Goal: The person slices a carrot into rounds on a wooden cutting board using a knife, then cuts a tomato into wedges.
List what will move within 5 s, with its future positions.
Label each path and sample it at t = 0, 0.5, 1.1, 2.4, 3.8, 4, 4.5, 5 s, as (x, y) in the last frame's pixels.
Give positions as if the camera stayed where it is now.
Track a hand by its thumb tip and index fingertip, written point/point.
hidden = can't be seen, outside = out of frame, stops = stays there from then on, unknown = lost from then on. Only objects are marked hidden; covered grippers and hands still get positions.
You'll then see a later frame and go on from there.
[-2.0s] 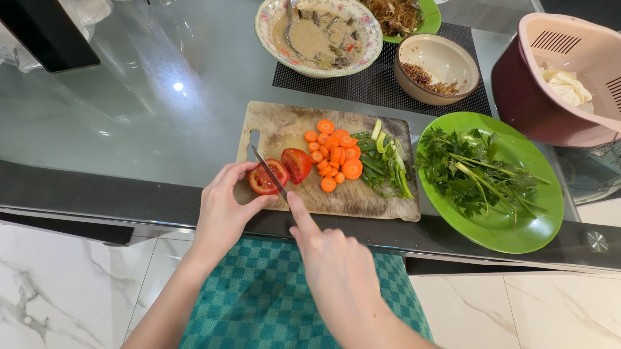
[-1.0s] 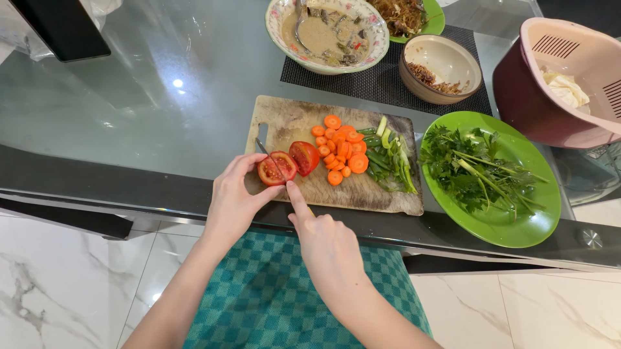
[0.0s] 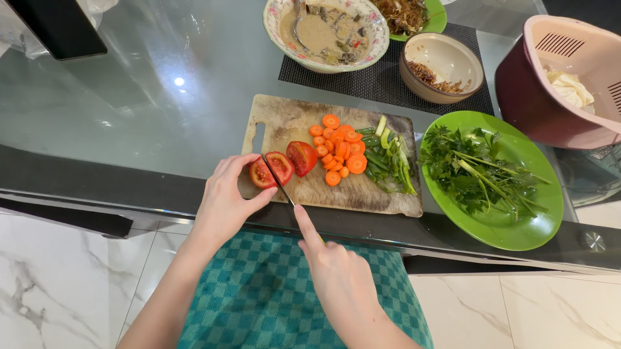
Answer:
yellow-handled knife: (292, 204) (290, 196) (297, 202) (337, 210) (306, 212) (306, 209) (313, 201) (306, 204)
tomato half: (271, 171) (265, 159) (268, 157) (284, 151) (266, 177) (269, 172) (277, 160) (276, 159)
left hand: (273, 190)/(256, 158) (270, 178)/(251, 148) (272, 176)/(251, 145) (294, 168)/(290, 121) (277, 196)/(262, 167) (282, 187)/(267, 158) (282, 177)/(276, 143) (280, 180)/(269, 142)
right hand: (301, 246)/(299, 200) (296, 229)/(295, 185) (309, 247)/(307, 198) (345, 253)/(351, 208) (316, 251)/(317, 206) (317, 245)/(318, 202) (321, 235)/(323, 196) (309, 237)/(316, 194)

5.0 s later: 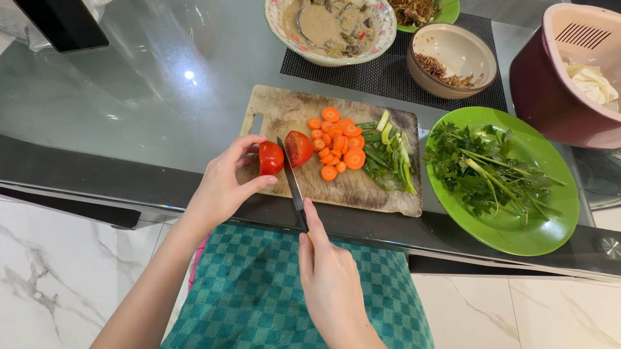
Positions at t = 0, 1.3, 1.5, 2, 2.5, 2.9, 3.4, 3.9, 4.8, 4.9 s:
yellow-handled knife: (300, 206) (295, 188) (293, 187) (292, 182) (289, 172) (284, 169) (280, 165) (278, 164) (281, 178) (283, 183)
left hand: (274, 180)/(263, 140) (272, 179)/(260, 150) stops
right hand: (302, 241)/(311, 195) (306, 229)/(309, 184) (305, 226)/(308, 183) (301, 215)/(303, 173) (297, 193)/(297, 159) (292, 189)/(294, 160) (287, 183)/(289, 153) (282, 184)/(288, 153) (286, 209)/(291, 171) (288, 215)/(294, 178)

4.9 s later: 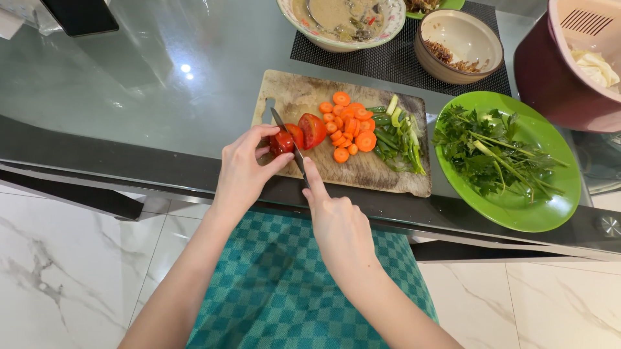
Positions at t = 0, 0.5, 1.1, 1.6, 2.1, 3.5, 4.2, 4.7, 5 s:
yellow-handled knife: (301, 163) (297, 162) (300, 165) (309, 171) (303, 171) (322, 185) (354, 185) (362, 173) (363, 169)
tomato half: (284, 142) (286, 144) (289, 146) (285, 142) (288, 142) (289, 138) (301, 130) stops
left hand: (289, 154)/(277, 130) (289, 153)/(277, 130) (288, 155)/(275, 130) (289, 153)/(276, 130) (288, 156)/(275, 132) (289, 159)/(276, 134) (299, 156)/(287, 125) (295, 167)/(279, 124) (290, 164)/(270, 120)
right hand: (306, 194)/(311, 157) (302, 187)/(305, 151) (317, 205)/(303, 158) (316, 195)/(317, 162) (332, 221)/(309, 169) (334, 221)/(330, 176) (363, 221)/(365, 180) (368, 206)/(373, 168) (369, 199)/(375, 162)

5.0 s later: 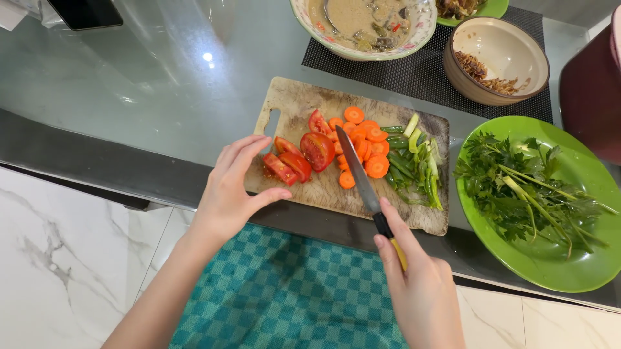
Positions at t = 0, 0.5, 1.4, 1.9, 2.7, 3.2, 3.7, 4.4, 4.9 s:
yellow-handled knife: (372, 202) (379, 189) (373, 173) (284, 224) (308, 206) (308, 203) (317, 199) (363, 234) (380, 231)
tomato half: (287, 165) (287, 165) (287, 165) (287, 165) (302, 163) (303, 162) (311, 162) (398, 204) (398, 204)
tomato half: (317, 151) (322, 145) (261, 86) (233, 92) (257, 59) (257, 61) (280, 81) (281, 72) (305, 64)
left hand: (287, 191)/(268, 140) (340, 168)/(314, 127) (265, 68)/(276, 84) (210, 67)/(245, 88) (244, 27)/(265, 62) (249, 37)/(261, 56) (295, 90)/(277, 62) (297, 67)/(283, 85) (318, 41)/(300, 78)
right hand: (376, 239)/(387, 195) (383, 221)/(393, 183) (397, 204)/(383, 166) (320, 281)/(303, 224) (312, 266)/(316, 211) (315, 259)/(319, 204) (324, 252)/(330, 204) (372, 280)/(379, 232) (382, 272)/(395, 231)

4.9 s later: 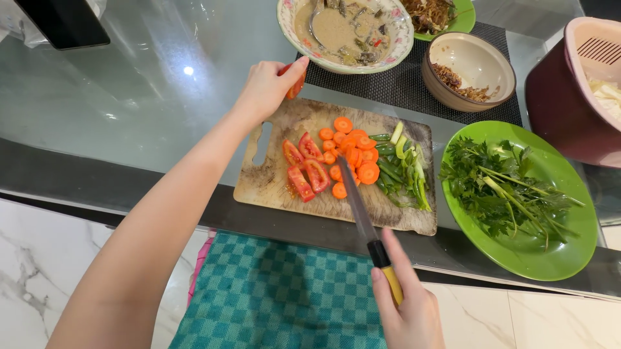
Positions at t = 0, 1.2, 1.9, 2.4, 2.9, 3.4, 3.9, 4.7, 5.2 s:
yellow-handled knife: (370, 235) (399, 195) (419, 162) (424, 203) (431, 226) (371, 251) (361, 238) (355, 231) (363, 223)
wooden cutting board: (341, 165) (322, 178) (365, 181) stops
tomato half: (293, 81) (229, 143) (281, 202) (323, 187) (328, 196) (305, 205) (332, 197) (327, 191) (325, 192)
left hand: (305, 60)/(289, 94) (226, 121)/(223, 145) (288, 184)/(281, 199) (342, 195)/(323, 165) (343, 220)/(328, 166) (315, 228)/(318, 176) (336, 221)/(331, 178) (330, 213)/(326, 175) (329, 211)/(326, 175)
right hand: (373, 274)/(383, 234) (397, 224)/(386, 221) (418, 189)/(416, 184) (423, 237)/(422, 224) (424, 259)/(425, 249) (371, 287)/(377, 270) (364, 277)/(376, 234) (358, 269)/(367, 225) (374, 256)/(375, 212)

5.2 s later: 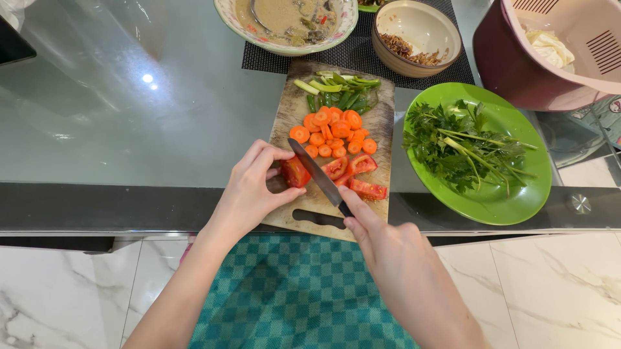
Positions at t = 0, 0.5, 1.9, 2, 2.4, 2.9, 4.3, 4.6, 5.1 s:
yellow-handled knife: (335, 196) (339, 190) (315, 203) (315, 205) (325, 213) (317, 212) (345, 221) (336, 212) (347, 229)
left hand: (302, 190)/(293, 155) (300, 189)/(290, 155) (297, 186)/(283, 157) (297, 186)/(283, 156) (294, 185)/(283, 157) (288, 176)/(273, 151) (297, 173)/(299, 146) (291, 173)/(291, 149) (299, 212)/(296, 165)
right hand: (348, 226)/(345, 183) (356, 210)/(348, 173) (333, 246)/(312, 188) (334, 251)/(317, 192) (334, 257)/(335, 206) (330, 261)/(323, 206) (350, 258)/(355, 212) (341, 245)/(345, 198) (355, 263)/(357, 217)

